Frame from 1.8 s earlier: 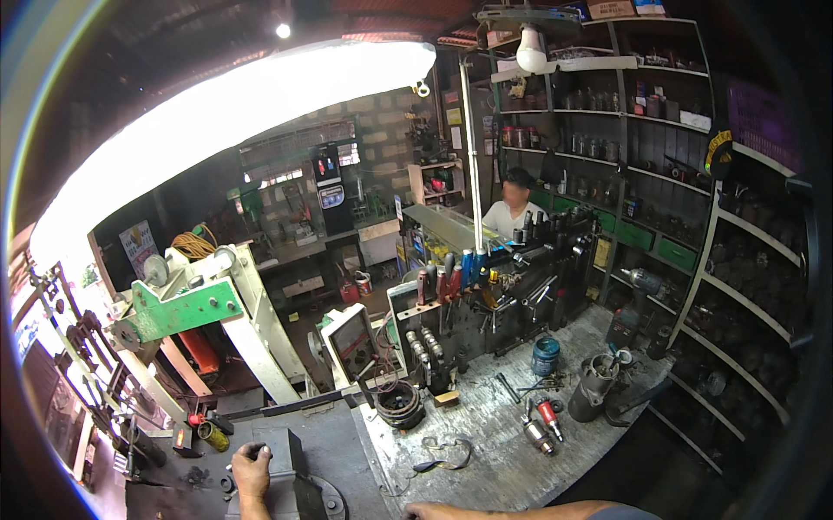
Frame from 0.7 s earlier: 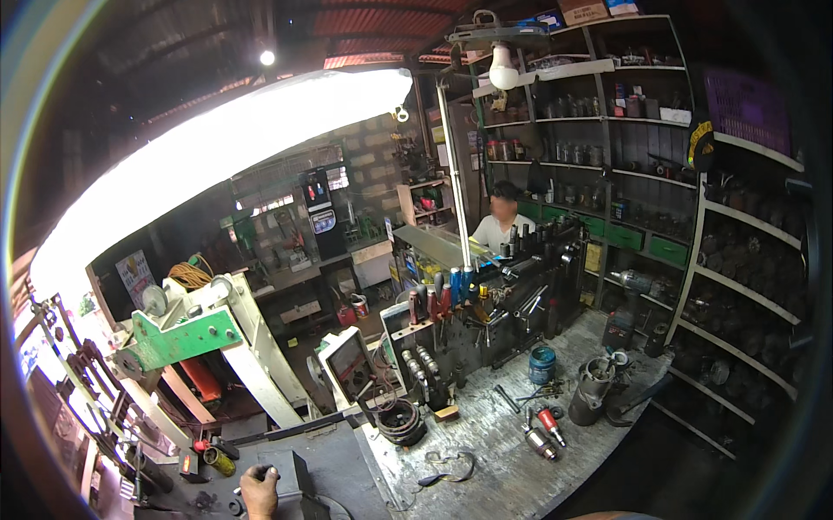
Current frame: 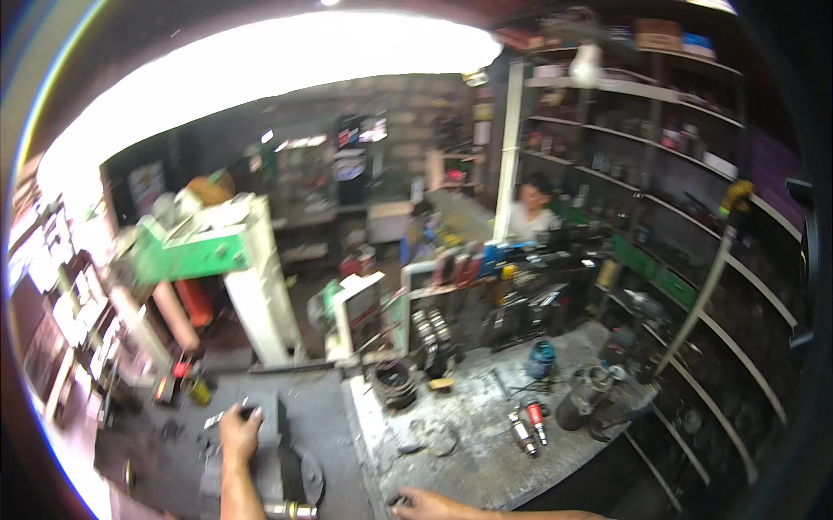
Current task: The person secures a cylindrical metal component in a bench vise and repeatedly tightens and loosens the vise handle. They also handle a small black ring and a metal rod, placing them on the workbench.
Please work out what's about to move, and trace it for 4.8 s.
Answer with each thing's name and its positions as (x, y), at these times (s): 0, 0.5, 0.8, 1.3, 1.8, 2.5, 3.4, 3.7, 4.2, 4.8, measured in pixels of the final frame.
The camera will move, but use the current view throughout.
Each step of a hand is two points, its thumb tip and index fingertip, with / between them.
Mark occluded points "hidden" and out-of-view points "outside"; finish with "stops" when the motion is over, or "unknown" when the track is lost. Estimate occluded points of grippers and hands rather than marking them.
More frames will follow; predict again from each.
orange hacksaw blade: hidden (400, 502) (392, 493) (379, 496) (376, 495) (378, 497) stops
right hand: (385, 507)/(386, 502) (338, 510)/(349, 510) (335, 510)/(344, 512) (325, 508)/(337, 507) (322, 508)/(331, 509) (320, 510)/(332, 508) (329, 511)/(335, 511) (325, 510)/(330, 508) (322, 510)/(326, 507) (325, 511)/(332, 511)

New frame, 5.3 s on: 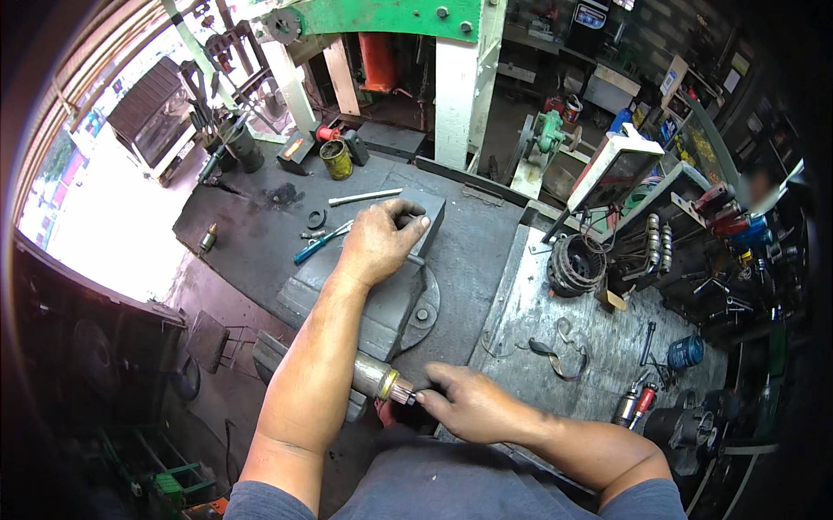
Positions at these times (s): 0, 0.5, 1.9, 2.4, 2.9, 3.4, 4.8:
orange hacksaw blade: (510, 446) (510, 446) (496, 395) (501, 404) (499, 435) stops
metal vise handle: hidden hidden hidden (308, 441) (325, 406) hidden (304, 434)
small black ring: (405, 220) (406, 219) (411, 222) (266, 286) hidden hidden (242, 411)
left hand: (426, 222)/(415, 215) (426, 224)/(416, 215) (430, 228)/(420, 216) (278, 282)/(267, 259) (340, 406)/(335, 394) (341, 391)/(343, 386) (216, 401)/(230, 402)
right hand: (420, 402)/(438, 398) (424, 401)/(435, 399) (498, 401)/(500, 390) (483, 399)/(496, 374) (404, 366)/(396, 383) (407, 364)/(404, 369) (387, 364)/(382, 360)

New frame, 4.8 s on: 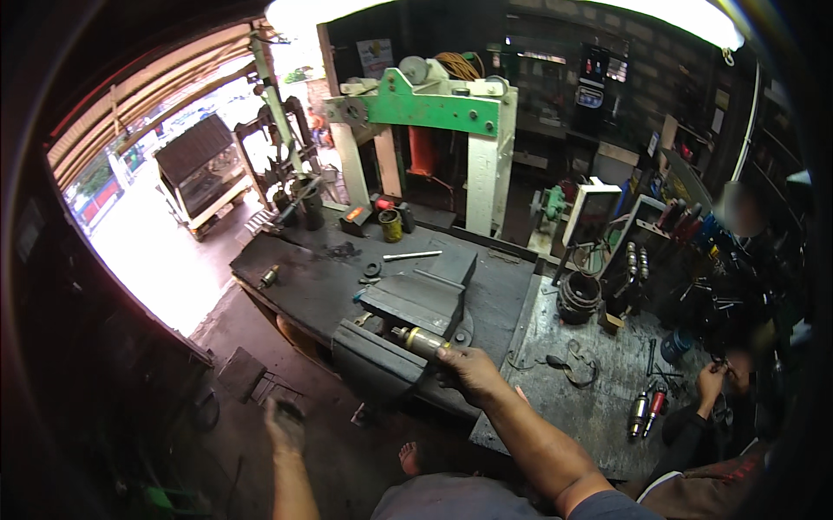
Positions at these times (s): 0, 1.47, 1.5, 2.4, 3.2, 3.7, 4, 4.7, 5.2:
metal vise handle: (359, 415) (425, 447) (425, 448) hidden hidden hidden hidden hidden hidden
small black ring: (289, 411) (397, 451) (397, 450) hidden hidden hidden hidden hidden hidden
left hand: (266, 397)/(279, 401) (400, 455)/(402, 435) (413, 463)/(416, 445) (347, 409)/(360, 405) (363, 402)/(370, 410) (366, 401)/(373, 410) (363, 403)/(369, 409) (384, 402)/(388, 401) (385, 399)/(389, 397)

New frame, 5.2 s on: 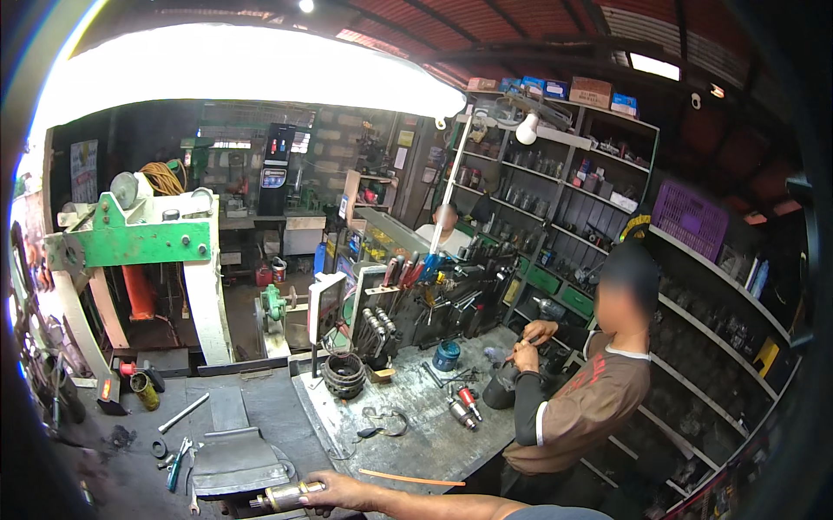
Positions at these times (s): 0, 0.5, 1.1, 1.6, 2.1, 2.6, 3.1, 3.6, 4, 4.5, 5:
orange hacksaw blade: (411, 478) (411, 478) (411, 478) (375, 472) (369, 476) (369, 463) (341, 469) (404, 484) (410, 481) (428, 464) (434, 463)
right hand: (300, 498)/(299, 494) (295, 498)/(294, 495) (308, 511)/(290, 490) (370, 473)/(372, 469) (373, 484)/(371, 484) (376, 471)/(366, 465) (354, 479)/(334, 465) (362, 494)/(351, 487) (350, 490)/(345, 488) (341, 489)/(339, 483) (327, 493)/(321, 490)

